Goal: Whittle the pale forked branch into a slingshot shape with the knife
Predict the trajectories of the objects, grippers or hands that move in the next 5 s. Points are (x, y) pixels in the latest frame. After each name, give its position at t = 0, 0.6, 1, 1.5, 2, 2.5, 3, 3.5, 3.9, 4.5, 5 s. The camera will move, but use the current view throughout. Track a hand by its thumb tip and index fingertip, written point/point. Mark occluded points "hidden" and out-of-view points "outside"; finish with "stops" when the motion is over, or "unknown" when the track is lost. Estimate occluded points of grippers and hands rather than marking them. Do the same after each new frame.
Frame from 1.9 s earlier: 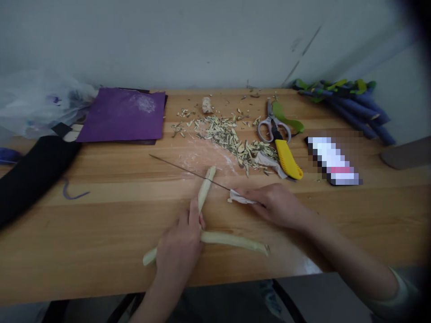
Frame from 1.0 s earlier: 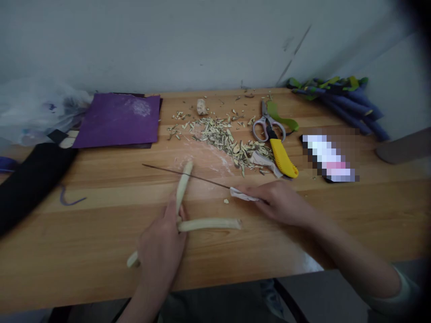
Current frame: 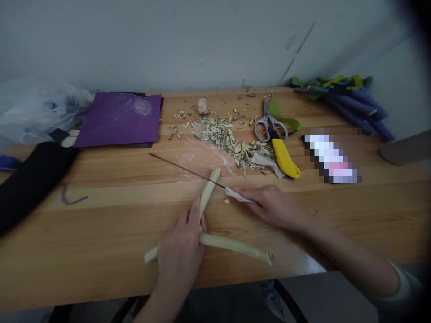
pale forked branch: (198, 237) (183, 235) (193, 237) (199, 249) (152, 230) (167, 242) (197, 251) (197, 245) (155, 235) (201, 255) (172, 249)
thin saw blade with paper-wrapped grip: (201, 177) (194, 181) (198, 180) (197, 183) (196, 185) (193, 187) (192, 185) (198, 178) (197, 187) (195, 181) (194, 189)
left hand: (196, 219)/(195, 199) (188, 222)/(184, 201) (191, 222)/(190, 199) (194, 229)/(198, 205) (161, 217)/(153, 195) (167, 229)/(172, 201) (190, 238)/(204, 208) (200, 224)/(202, 200) (165, 220)/(162, 196) (202, 233)/(209, 208) (175, 229)/(178, 205)

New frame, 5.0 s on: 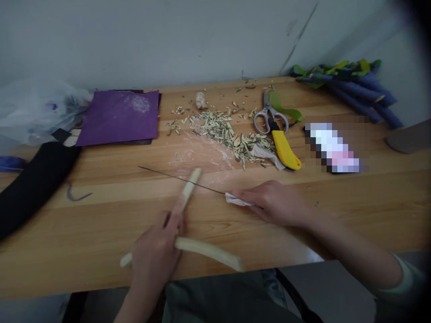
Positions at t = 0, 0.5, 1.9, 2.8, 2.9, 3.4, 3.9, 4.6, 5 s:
pale forked branch: (174, 240) (192, 239) (201, 249) (190, 232) (190, 233) (205, 245) (182, 229) (185, 232) (177, 223)
thin saw blade with paper-wrapped grip: (194, 183) (195, 176) (186, 178) (208, 180) (208, 180) (192, 175) (197, 176) (194, 172) (194, 170)
left hand: (177, 222)/(179, 199) (199, 221)/(202, 197) (197, 227)/(205, 202) (187, 218)/(188, 193) (188, 219)/(189, 194) (205, 224)/(210, 203) (189, 211)/(185, 190) (196, 214)/(196, 194) (193, 209)/(194, 193)
right hand: (248, 202)/(230, 196) (245, 199)/(232, 194) (239, 198)/(228, 195) (262, 191)/(257, 197) (262, 191)/(256, 198) (240, 199)/(229, 194) (249, 196)/(234, 189) (243, 195)/(230, 188) (242, 196)/(226, 191)

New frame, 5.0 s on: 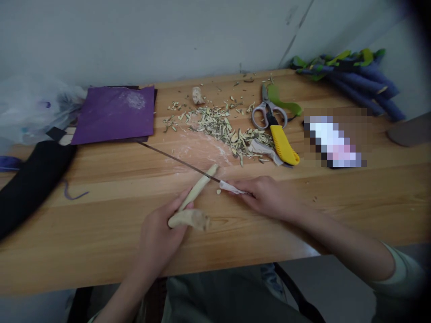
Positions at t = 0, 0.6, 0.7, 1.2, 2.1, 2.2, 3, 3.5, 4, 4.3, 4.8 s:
pale forked branch: (174, 220) (187, 229) (195, 233) (199, 241) (204, 236) (198, 234) (151, 176) (153, 174) (166, 189) (167, 188) (170, 192)
thin saw blade with paper-wrapped grip: (191, 167) (195, 170) (194, 170) (187, 174) (182, 173) (182, 165) (177, 86) (192, 99) (200, 128) (195, 144) (191, 150)
left hand: (190, 206)/(191, 190) (198, 211)/(195, 194) (201, 214)/(198, 194) (200, 220)/(199, 196) (210, 220)/(214, 214) (209, 220)/(214, 218) (169, 166)/(178, 163) (173, 159)/(175, 157) (187, 175)/(178, 179) (184, 169)/(176, 176) (188, 171)/(180, 179)
right hand: (239, 192)/(224, 188) (241, 195)/(230, 191) (240, 193)/(230, 190) (239, 192)/(227, 189) (239, 189)/(224, 182) (241, 187)/(225, 179) (233, 155)/(225, 146) (236, 162)/(228, 159) (233, 170)/(229, 168) (229, 178)/(227, 179) (226, 184)/(219, 176)

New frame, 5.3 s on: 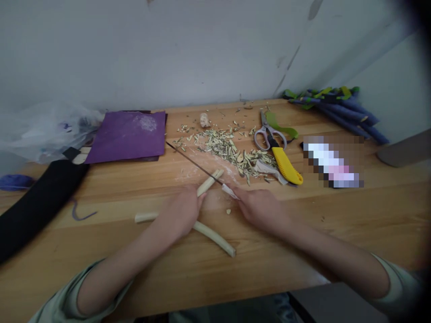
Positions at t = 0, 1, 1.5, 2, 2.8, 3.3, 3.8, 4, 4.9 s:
pale forked branch: (187, 216) (185, 207) (188, 210) (182, 215) (190, 225) (190, 224) (188, 225) (190, 226) (190, 222)
thin saw blade with paper-wrapped grip: (203, 170) (200, 163) (201, 164) (197, 164) (199, 167) (194, 165) (186, 166) (190, 163) (187, 162)
left hand: (204, 194)/(195, 201) (202, 190)/(196, 203) (207, 190)/(198, 195) (208, 195)/(188, 202) (216, 206)/(198, 215) (215, 203)/(197, 211) (216, 203)/(197, 213) (215, 203)/(198, 214) (214, 199)/(197, 208)
right hand: (240, 199)/(227, 183) (241, 193)/(237, 189) (247, 191)/(242, 189) (248, 188)/(242, 187) (248, 196)/(243, 197) (249, 193)/(238, 184) (248, 190)/(230, 182) (248, 190)/(233, 184) (235, 184)/(235, 196)

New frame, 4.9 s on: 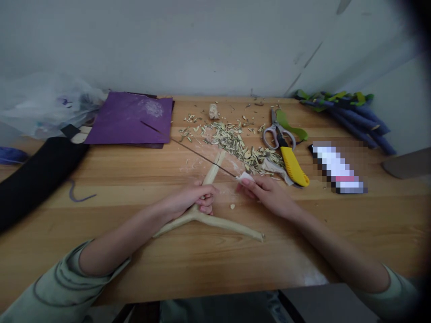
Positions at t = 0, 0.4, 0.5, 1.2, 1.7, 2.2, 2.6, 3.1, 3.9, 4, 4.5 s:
pale forked branch: (195, 213) (194, 213) (193, 213) (194, 211) (199, 218) (199, 219) (202, 220) (195, 217) (193, 215) (193, 215) (191, 210)
thin saw blade with paper-wrapped grip: (195, 153) (192, 153) (191, 153) (193, 155) (187, 148) (190, 155) (187, 152) (184, 163) (192, 156) stops
left hand: (220, 192)/(203, 200) (220, 193)/(203, 200) (220, 193)/(203, 200) (220, 191)/(201, 199) (225, 198)/(209, 208) (228, 196)/(209, 206) (229, 195)/(214, 206) (220, 195)/(202, 202) (217, 193)/(202, 198) (218, 193)/(201, 198) (217, 190)/(199, 195)
right hand: (244, 180)/(240, 192) (245, 177)/(251, 180) (246, 176)/(254, 180) (248, 180)/(241, 175) (245, 184)/(236, 178) (246, 184)/(238, 180) (245, 184)/(238, 182) (252, 183)/(243, 179) (249, 186)/(242, 182) (246, 187)/(240, 183) (249, 183)/(242, 179)

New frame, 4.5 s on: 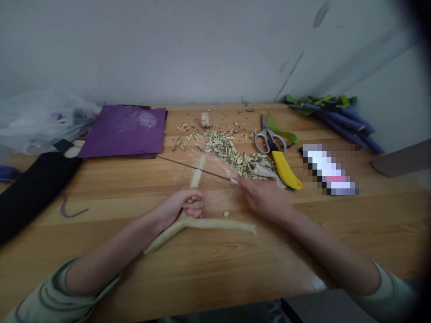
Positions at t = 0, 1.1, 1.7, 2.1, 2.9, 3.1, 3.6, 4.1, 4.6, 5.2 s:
pale forked branch: (183, 220) (191, 234) (190, 233) (192, 234) (190, 225) (184, 222) (189, 229) (194, 236) (191, 233) (186, 223)
thin saw blade with paper-wrapped grip: (185, 165) (181, 167) (181, 168) (182, 164) (184, 165) (191, 169) (183, 167) (188, 168) (173, 169) (181, 167)
left hand: (209, 198)/(191, 205) (209, 203)/(193, 212) (213, 208)/(196, 217) (219, 209)/(204, 220) (208, 200)/(193, 207) (207, 199)/(191, 206) (212, 204)/(196, 213) (219, 209)/(205, 223) (216, 207)/(202, 221) (208, 199)/(193, 208)

